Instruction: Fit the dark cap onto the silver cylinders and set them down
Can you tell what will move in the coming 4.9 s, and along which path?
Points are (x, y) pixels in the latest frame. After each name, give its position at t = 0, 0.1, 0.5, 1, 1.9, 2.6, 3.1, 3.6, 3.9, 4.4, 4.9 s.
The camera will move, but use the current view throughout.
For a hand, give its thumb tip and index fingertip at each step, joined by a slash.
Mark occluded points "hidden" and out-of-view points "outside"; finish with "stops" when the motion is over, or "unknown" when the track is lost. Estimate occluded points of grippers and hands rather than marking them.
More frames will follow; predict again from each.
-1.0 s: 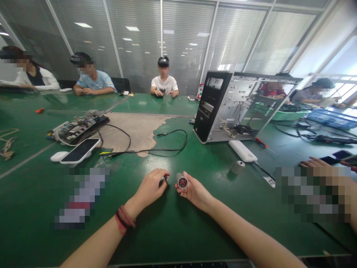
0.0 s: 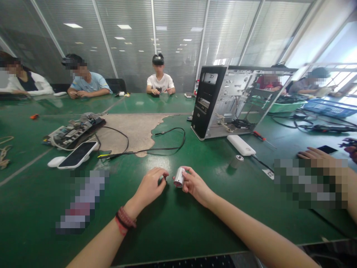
silver metal cylinder: (179, 177) (179, 178) (177, 179) (176, 183) (176, 181) (176, 179) (176, 183) (172, 179) (172, 179) (173, 182) (171, 185)
left hand: (164, 179)/(169, 178) (164, 180)/(169, 179) (170, 187)/(174, 177) (172, 188)/(173, 175) (178, 187)/(178, 176) (175, 186)/(178, 176) (176, 190)/(180, 178) (171, 186)/(175, 177) (171, 187)/(175, 177) (165, 187)/(172, 178) (165, 183)/(170, 178)
right hand: (183, 171)/(182, 169) (182, 174)/(181, 170) (178, 189)/(179, 169) (177, 191)/(175, 173) (180, 185)/(180, 170) (183, 180)/(179, 177) (182, 181)/(179, 180) (182, 182)/(180, 182) (182, 188)/(179, 186) (186, 178)/(183, 173) (171, 194)/(167, 181)

